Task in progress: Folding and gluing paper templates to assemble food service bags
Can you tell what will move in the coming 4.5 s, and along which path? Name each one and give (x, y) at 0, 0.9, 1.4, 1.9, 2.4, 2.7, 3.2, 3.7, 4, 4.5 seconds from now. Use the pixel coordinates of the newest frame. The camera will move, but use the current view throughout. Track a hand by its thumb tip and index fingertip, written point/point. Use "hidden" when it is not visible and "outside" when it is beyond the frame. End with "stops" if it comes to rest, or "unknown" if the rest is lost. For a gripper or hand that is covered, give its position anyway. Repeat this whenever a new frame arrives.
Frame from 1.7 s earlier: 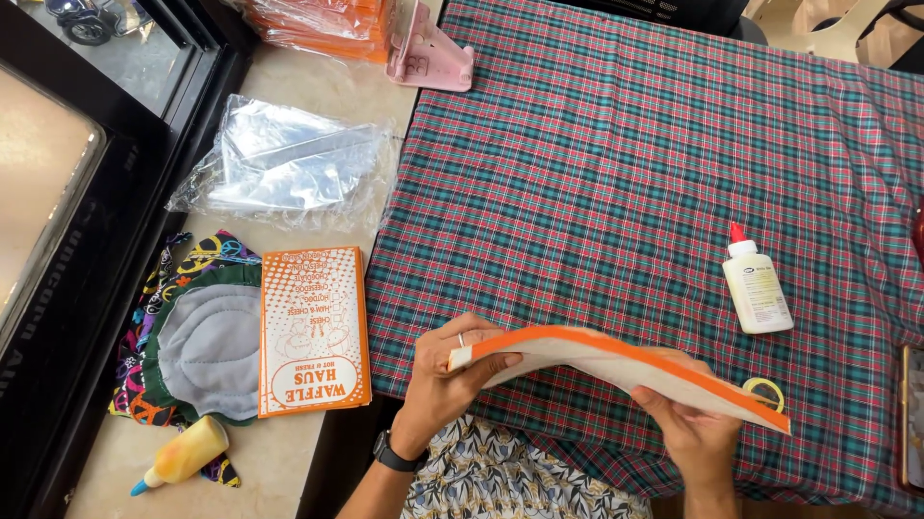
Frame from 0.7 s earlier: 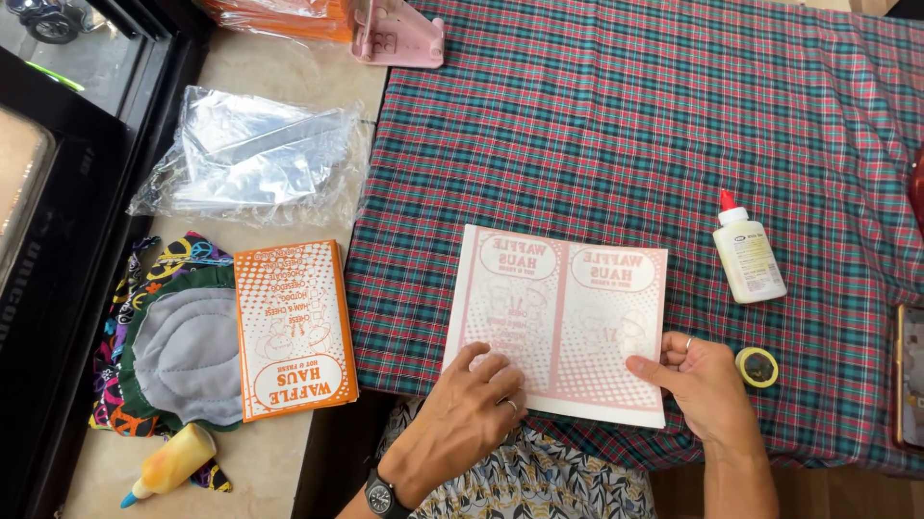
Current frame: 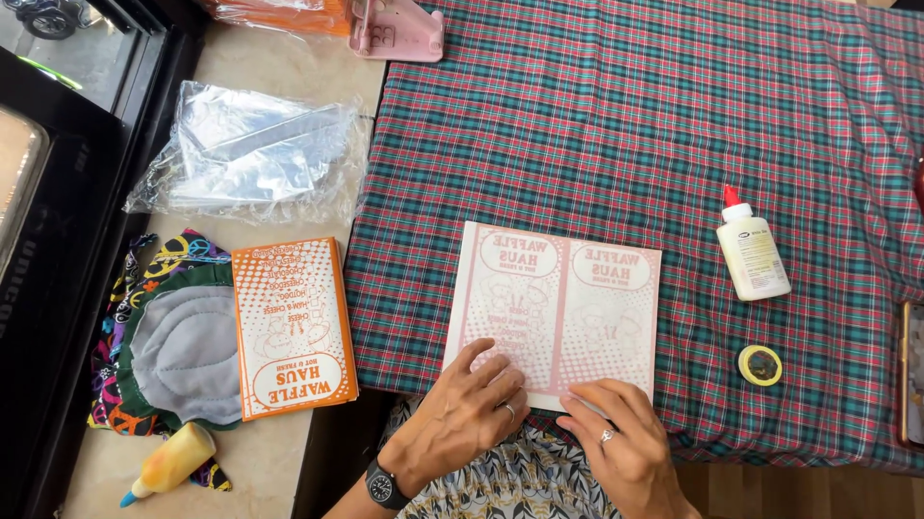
left hand: (533, 398)/(518, 399) (530, 402)/(517, 399) (533, 402)/(518, 396) (522, 392)/(521, 388) (488, 400)/(474, 385) (470, 392)/(458, 383) (471, 372)/(457, 368) (475, 370)/(446, 378) (472, 374)/(437, 359) (478, 393)/(489, 375)
right hand: (560, 417)/(566, 397) (561, 413)/(561, 395) (562, 403)/(560, 391) (562, 402)/(558, 389) (544, 401)/(547, 393) (544, 403)/(547, 396) (549, 388)/(552, 385) (544, 388)/(550, 383) stops

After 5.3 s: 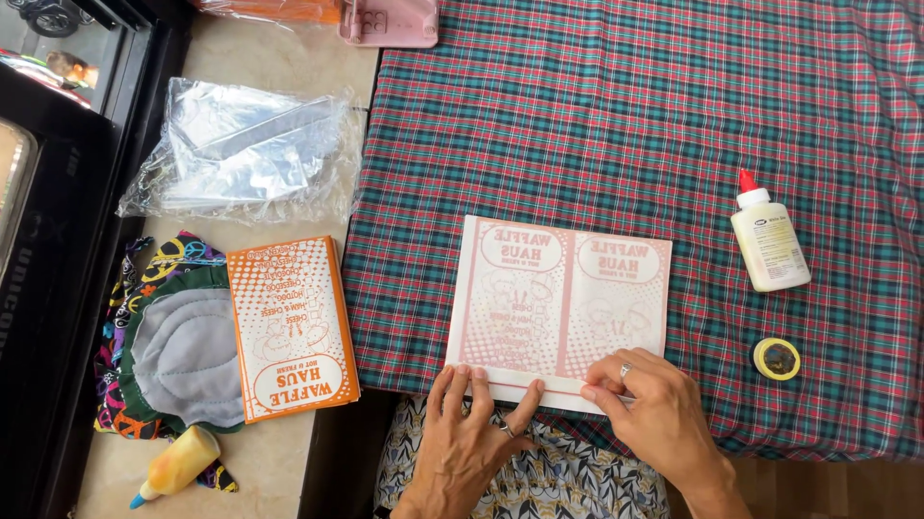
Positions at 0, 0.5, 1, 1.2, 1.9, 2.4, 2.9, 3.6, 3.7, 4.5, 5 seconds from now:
small round yellow lid: (777, 358) (777, 358) (777, 358) (777, 358) (581, 400) (573, 398) (558, 391) (505, 385) (497, 382) (416, 353) (419, 335)
left hand: (536, 446)/(537, 387) (529, 451)/(549, 387) (504, 407)/(548, 385) (494, 409)/(545, 384) (493, 418)/(542, 384) (498, 414)/(542, 385) (492, 408)/(526, 380) (517, 428)/(510, 383) (523, 437)/(509, 379) (439, 376)/(422, 355) (423, 355)/(421, 332)
right hand: (582, 390)/(593, 388) (616, 399)/(622, 396) (623, 395)/(637, 391) (642, 394)/(650, 380) (571, 426)/(577, 406) (558, 413)/(565, 395) (543, 407)/(549, 390) (495, 400)/(497, 369) (500, 383)/(492, 365) (542, 405)/(542, 395) (541, 405)/(541, 394)

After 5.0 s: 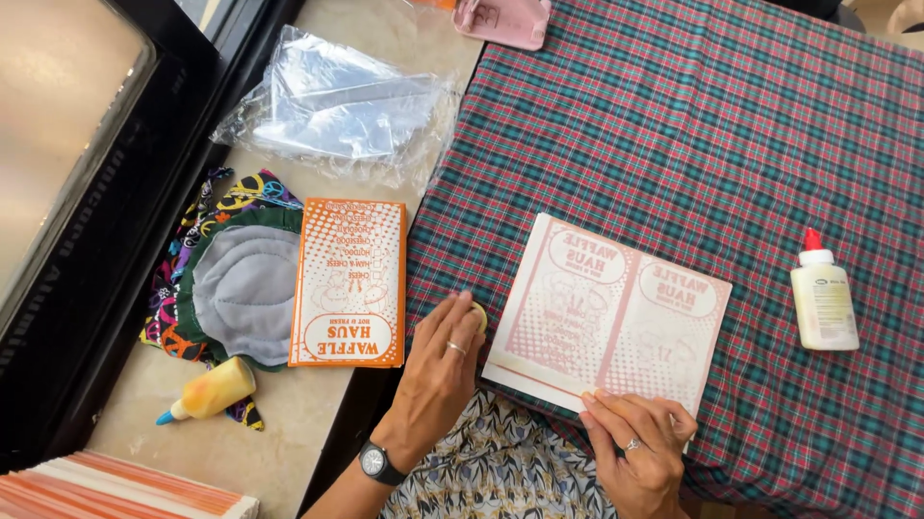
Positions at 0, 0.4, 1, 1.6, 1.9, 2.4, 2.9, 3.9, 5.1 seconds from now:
Waffle Haus paper bag sheet: (612, 323) (612, 323) (619, 325) (594, 298) (592, 292) (595, 300) stops
small round yellow lid: (474, 317) (450, 313) stops
left hand: (478, 336)/(482, 313) (502, 378)/(504, 361) (518, 371)/(519, 360) (569, 384)/(580, 367) (596, 394)/(603, 379) (588, 425)/(611, 394) (633, 403)/(616, 408) (638, 399)/(645, 398) (645, 401)/(643, 399)
right hand: (582, 409)/(584, 398) (576, 414)/(585, 397) (572, 381)/(579, 386) (656, 372)/(657, 353) (658, 419)/(658, 405) (644, 426)/(650, 417) (652, 425)/(656, 418) (660, 421)/(662, 423) (655, 416)/(667, 420)

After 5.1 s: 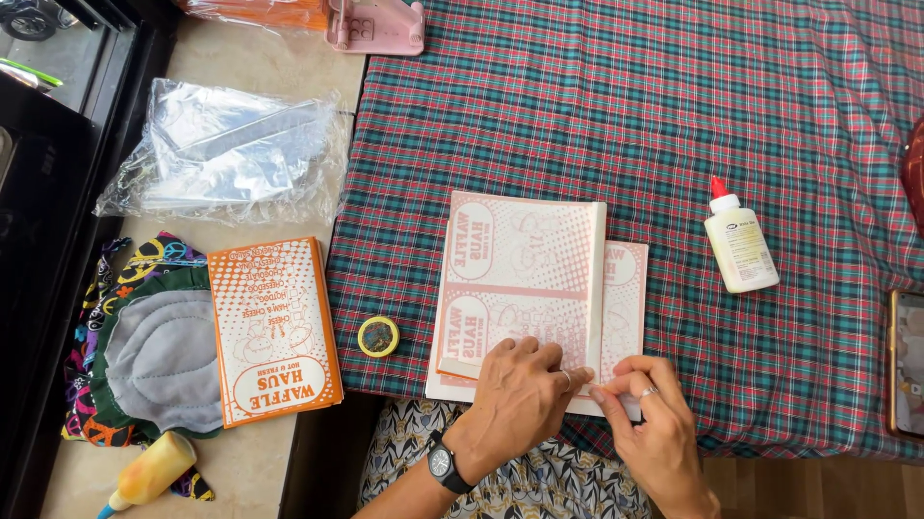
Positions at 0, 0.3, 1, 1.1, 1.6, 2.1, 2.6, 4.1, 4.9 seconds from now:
left hand: (583, 379)/(584, 376) (584, 376)/(581, 377) (466, 378)/(441, 378) (461, 376)/(442, 376) (460, 369)/(438, 379) (451, 373)/(434, 358) (454, 394)/(467, 381) (528, 426)/(531, 392) (421, 367)/(412, 341)
right hand: (599, 390)/(611, 391) (604, 418)/(600, 406) (551, 432)/(555, 391) (548, 430)/(555, 390) (548, 424)/(555, 389) (550, 425)/(556, 387) (543, 418)/(538, 390) (556, 423)/(548, 400) (607, 434)/(581, 383)

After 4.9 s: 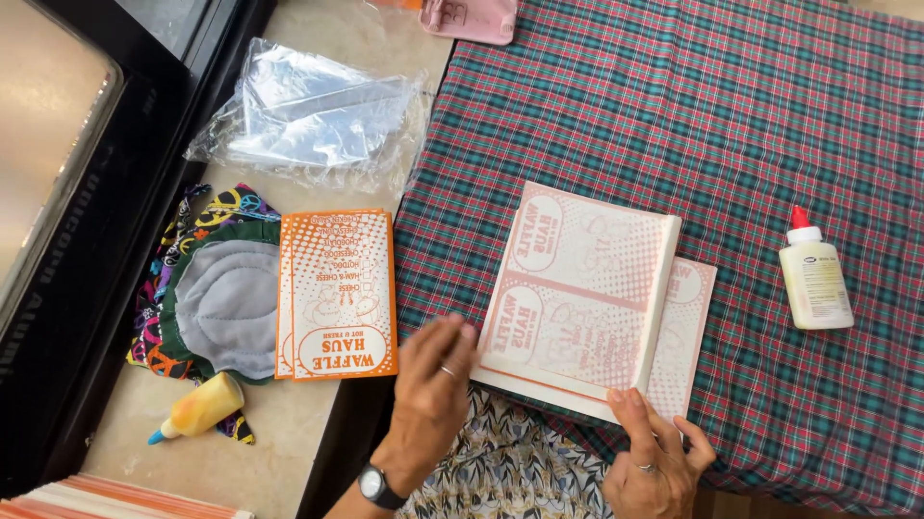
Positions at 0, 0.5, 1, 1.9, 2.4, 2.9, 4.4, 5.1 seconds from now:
Waffle Haus paper bag sheet: (579, 294) (580, 297) (581, 295) (580, 294) (578, 294) (572, 298) (557, 327) (553, 352)
small round yellow lid: hidden hidden hidden (590, 397) (660, 420) (701, 417) (742, 223) (742, 223)
left hand: (473, 353)/(470, 326) (479, 363)/(482, 334) (479, 367)/(490, 341) (601, 425)/(600, 391) (574, 424)/(558, 386) (569, 427)/(544, 388) (622, 379)/(630, 375) (596, 313)/(599, 305)
right hand: (649, 452)/(633, 396) (659, 449)/(633, 394) (655, 455)/(621, 398) (600, 437)/(603, 400) (636, 425)/(652, 412) (668, 417)/(685, 408) (635, 354)/(635, 333) (634, 414)/(641, 383)

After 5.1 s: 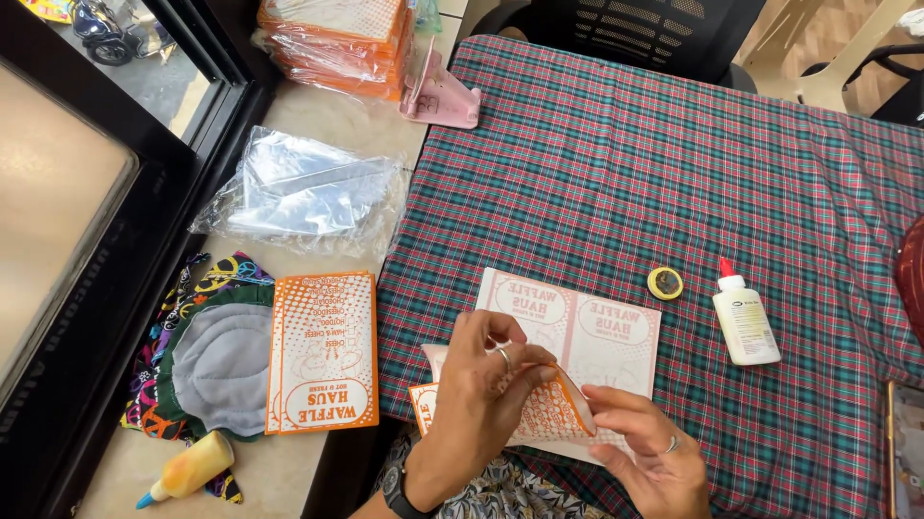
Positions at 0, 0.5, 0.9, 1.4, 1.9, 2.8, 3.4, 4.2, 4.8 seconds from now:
Waffle Haus paper bag sheet: (517, 398) (525, 407) (532, 411) (551, 405) (568, 352) stops
small round yellow lid: (664, 283) (664, 283) (664, 283) (664, 283) (664, 283) (664, 283) (664, 282) (622, 413) (598, 404)
left hand: (548, 363)/(550, 356) (549, 356)/(548, 359) (561, 370)/(559, 362) (581, 369)/(578, 372) (525, 428)/(532, 419) (539, 425)/(523, 425) (537, 412)/(544, 401) (535, 412)/(544, 397) (521, 416)/(563, 412)
right hand: (591, 451)/(594, 423) (606, 437)/(606, 429) (615, 436)/(616, 434) (628, 426)/(643, 405) (589, 445)/(589, 439) (593, 438)/(583, 433) (659, 309)/(677, 293) (614, 433)/(624, 406) (583, 431)/(599, 400)

